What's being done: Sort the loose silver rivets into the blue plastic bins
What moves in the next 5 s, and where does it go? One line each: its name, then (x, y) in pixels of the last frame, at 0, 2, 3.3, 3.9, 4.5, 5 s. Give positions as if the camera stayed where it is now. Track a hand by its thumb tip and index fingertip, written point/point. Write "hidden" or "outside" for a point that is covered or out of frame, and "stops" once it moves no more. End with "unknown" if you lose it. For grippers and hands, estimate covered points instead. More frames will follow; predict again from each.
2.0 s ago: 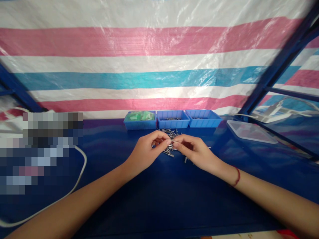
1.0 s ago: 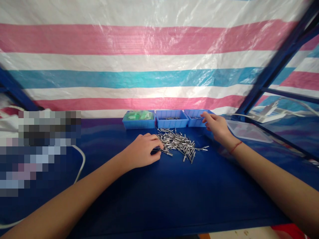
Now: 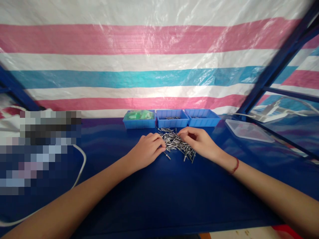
left hand: (166, 148)/(165, 150) (168, 152)/(167, 153) (168, 140)/(168, 140) (168, 142)/(169, 141) (154, 143)/(159, 140) (159, 143)/(159, 146)
right hand: (180, 136)/(178, 139) (194, 117)/(190, 124) (174, 143)/(172, 146) (177, 141)/(178, 146) (202, 115)/(202, 120) (183, 131)/(181, 132)

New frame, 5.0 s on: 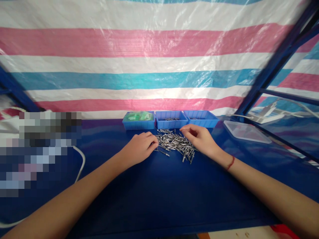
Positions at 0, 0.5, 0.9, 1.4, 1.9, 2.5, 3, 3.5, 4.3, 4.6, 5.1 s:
silver rivet: hidden (169, 142) (169, 142) (182, 121) (195, 120) hidden hidden hidden hidden hidden hidden
left hand: (158, 144)/(158, 147) (167, 144)/(167, 147) (169, 145)/(169, 146) (167, 146)/(166, 145) (162, 151)/(158, 151) (167, 145)/(168, 146) (168, 143)/(168, 143) (164, 141)/(165, 142) (164, 152)/(164, 153) (164, 151)/(163, 151) (168, 147)/(168, 147)
right hand: (182, 132)/(180, 133) (172, 144)/(171, 145) (174, 144)/(172, 144) (183, 128)/(181, 131) (202, 115)/(198, 121) (172, 147)/(168, 147) (172, 146)/(168, 147) (176, 142)/(173, 141) (203, 115)/(201, 119) (190, 124)/(186, 127) (172, 148)/(169, 150)

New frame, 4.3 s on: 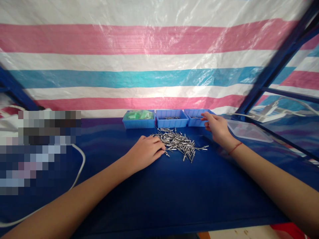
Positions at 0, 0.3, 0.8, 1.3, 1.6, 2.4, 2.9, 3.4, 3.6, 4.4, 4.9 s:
silver rivet: hidden hidden (170, 144) (170, 144) (171, 140) (194, 117) hidden hidden hidden hidden hidden
silver rivet: hidden hidden hidden hidden hidden hidden hidden (170, 143) (171, 140) (171, 139) (196, 118)
left hand: (165, 151)/(165, 152) (164, 150)/(163, 150) (168, 146)/(168, 146) (168, 143)/(169, 143) (166, 141)/(167, 141) (167, 151)/(168, 149) (165, 148)/(163, 151) (170, 145)/(170, 142) (168, 143)/(169, 141) (166, 141)/(167, 141) (170, 153)/(168, 150)
right hand: (204, 113)/(202, 118) (190, 122)/(187, 126) (172, 147)/(169, 149) (171, 147)/(170, 148) (173, 145)/(172, 146) (198, 115)/(197, 121) (196, 118)/(194, 123) (174, 146)/(171, 148) (174, 144)/(172, 147) (176, 143)/(175, 143) (198, 115)/(199, 122)

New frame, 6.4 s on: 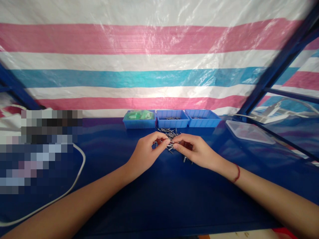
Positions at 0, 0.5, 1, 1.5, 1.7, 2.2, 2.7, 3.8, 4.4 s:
silver rivet: (171, 141) (173, 141) (188, 123) hidden hidden hidden hidden hidden hidden
silver rivet: hidden hidden hidden hidden hidden hidden (172, 141) (199, 113) hidden
left hand: (168, 141)/(168, 143) (169, 145)/(170, 145) (168, 146)/(171, 143) (167, 150)/(169, 148) (164, 148)/(165, 148) (165, 142)/(166, 144) (169, 144)/(172, 145) (171, 153)/(176, 151) (174, 157)/(172, 152)
right hand: (174, 146)/(171, 147) (178, 144)/(175, 144) (189, 123)/(190, 128) (198, 119)/(196, 120) (188, 127)/(185, 129) (177, 143)/(175, 142) (176, 143)/(175, 144) (197, 116)/(197, 122) (191, 121)/(189, 128)

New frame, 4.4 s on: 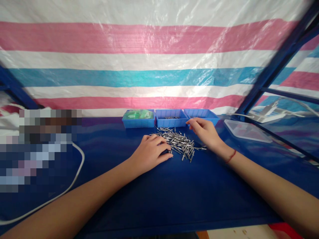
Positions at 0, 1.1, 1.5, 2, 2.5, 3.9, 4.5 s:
silver rivet: hidden hidden (170, 139) (167, 141) (194, 112) hidden hidden
left hand: (172, 155)/(171, 151) (165, 142)/(165, 145) (168, 143)/(169, 144) (168, 143)/(167, 143) (168, 149)/(166, 147) (168, 145)/(169, 144) (168, 143)/(166, 142)
right hand: (189, 120)/(187, 127) (175, 139)/(174, 140) (174, 141)/(172, 142) (174, 143)/(172, 144) (193, 117)/(193, 122) (173, 143)/(171, 142) (172, 143)/(170, 145)

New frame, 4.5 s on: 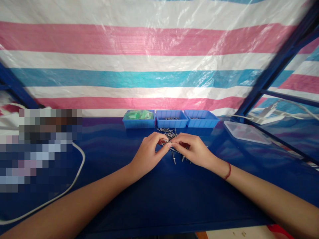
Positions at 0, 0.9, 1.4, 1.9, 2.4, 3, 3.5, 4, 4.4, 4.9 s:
silver rivet: (174, 159) (171, 146) (170, 140) (171, 142) (173, 132) hidden hidden hidden hidden hidden
left hand: (168, 144)/(167, 142) (170, 151)/(171, 151) (167, 143)/(169, 144) (168, 145)/(168, 145) (170, 147)/(168, 134) (181, 168)/(186, 162) (176, 160)/(176, 160) (167, 143)/(172, 142) (170, 145)/(173, 142) (169, 144)/(168, 138)
right hand: (173, 143)/(170, 146) (191, 122)/(189, 126) (173, 143)/(172, 143) (174, 143)/(173, 143) (180, 132)/(179, 135) (201, 117)/(201, 119) (188, 124)/(184, 128) (175, 143)/(173, 141) (174, 142)/(175, 143) (176, 142)/(172, 144)

